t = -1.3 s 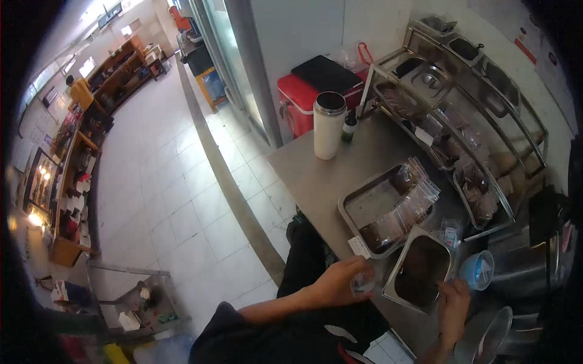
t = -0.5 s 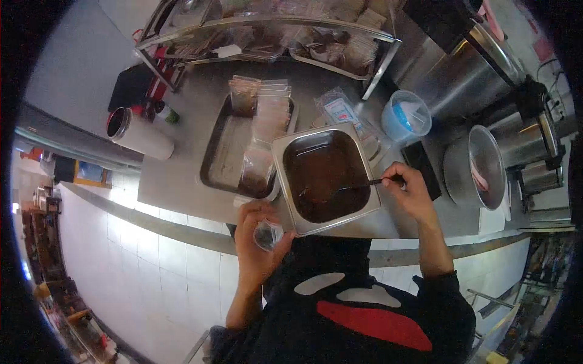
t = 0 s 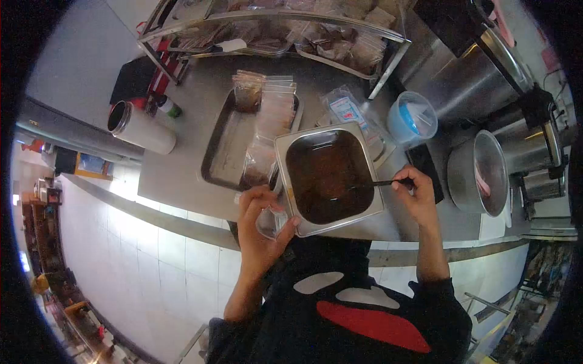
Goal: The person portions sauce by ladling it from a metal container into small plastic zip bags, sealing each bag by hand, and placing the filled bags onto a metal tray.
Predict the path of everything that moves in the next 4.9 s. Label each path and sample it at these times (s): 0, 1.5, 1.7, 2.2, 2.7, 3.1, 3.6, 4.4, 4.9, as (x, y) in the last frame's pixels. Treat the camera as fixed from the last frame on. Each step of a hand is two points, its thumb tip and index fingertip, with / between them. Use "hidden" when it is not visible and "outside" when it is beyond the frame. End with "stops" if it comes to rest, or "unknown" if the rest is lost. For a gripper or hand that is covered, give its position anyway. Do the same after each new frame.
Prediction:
black ladle: (363, 186) (363, 178) (345, 191) (347, 220) (334, 199) (354, 174) (350, 188) stops
small clear zip bag: (271, 223) (295, 204) (293, 206) (285, 212) (285, 217) (279, 212) (241, 246) (289, 242) (294, 242)
left hand: (296, 220)/(278, 209) (311, 204)/(293, 187) (310, 206)/(288, 182) (297, 220)/(278, 195) (299, 217)/(272, 190) (296, 217)/(274, 196) (229, 269)/(252, 182) (283, 250)/(283, 242) (283, 248)/(280, 240)
right hand: (392, 184)/(397, 183) (409, 182)/(415, 176) (394, 197)/(402, 191) (404, 233)/(423, 220) (381, 216)/(391, 203) (396, 197)/(402, 188) (361, 206)/(372, 186) (296, 247)/(292, 224) (298, 246)/(291, 226)

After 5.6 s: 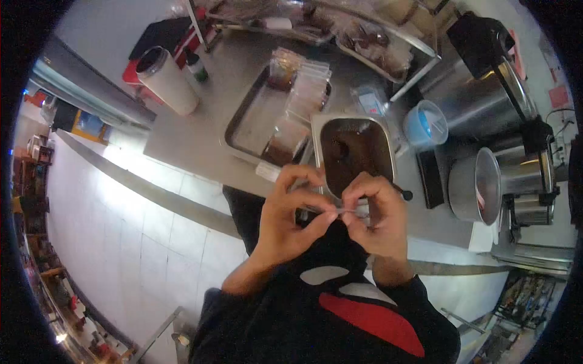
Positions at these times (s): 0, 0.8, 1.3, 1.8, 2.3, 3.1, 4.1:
small clear zip bag: (339, 213) (349, 205) (347, 196) (274, 90) (278, 74) stops
small clear zip bag: hidden hidden hidden hidden (455, 152) (255, 245) (298, 206)
left hand: (334, 216)/(329, 208) (344, 206)/(341, 198) (327, 184)/(323, 179) (264, 77)/(263, 78) (264, 67)/(256, 50) (237, 213)/(234, 212) (290, 232)/(285, 221)
right hand: (342, 215)/(348, 199) (353, 208)/(361, 188) (369, 200)/(376, 180) (439, 124)/(441, 118) (460, 157)/(461, 154) (275, 266)/(274, 258) (298, 235)/(302, 231)

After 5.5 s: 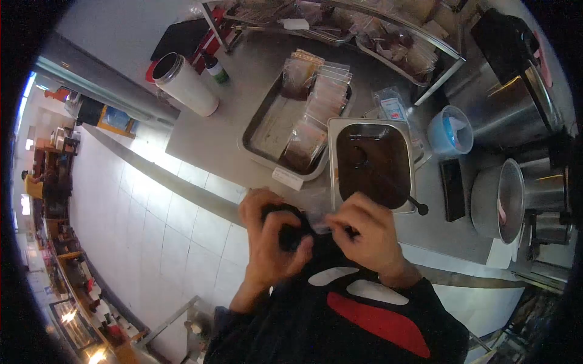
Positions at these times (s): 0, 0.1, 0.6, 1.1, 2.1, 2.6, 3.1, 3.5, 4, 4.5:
black ladle: (390, 184) (390, 184) (390, 184) (390, 184) (384, 175) (387, 175) (400, 187) (401, 189) (404, 187) (422, 179)
small clear zip bag: (315, 209) (312, 225) (310, 240) (304, 239) (290, 238) (289, 239) (306, 218) (323, 204) (327, 203) (329, 199)
left hand: (307, 233)/(296, 230) (313, 235)/(307, 224) (305, 249)/(312, 211) (318, 248)/(321, 224) (317, 243)/(302, 226) (312, 243)/(299, 230) (331, 225)/(318, 209) (343, 209)/(334, 193) (349, 207)/(338, 192) (351, 203)/(340, 193)
right hand: (330, 226)/(335, 220) (330, 236)/(333, 229) (325, 254)/(325, 247) (328, 293)/(318, 255) (413, 197)/(420, 187) (407, 181)/(409, 176) (423, 196)/(426, 193) (427, 195)/(431, 196) (428, 195)/(432, 195) (445, 192)/(449, 191)

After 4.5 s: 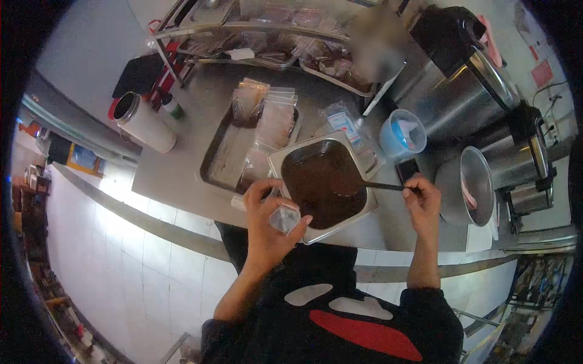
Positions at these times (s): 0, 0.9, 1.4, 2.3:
black ladle: (375, 186) (362, 190) (341, 211) (333, 201)
small clear zip bag: (284, 219) (301, 207) (288, 213) (284, 211)
left hand: (306, 220)/(293, 212) (318, 207)/(303, 190) (308, 213)/(291, 196) (309, 211)/(292, 189)
right hand: (401, 193)/(405, 191) (403, 193)/(407, 191) (392, 213)/(400, 207) (381, 208)/(389, 203)

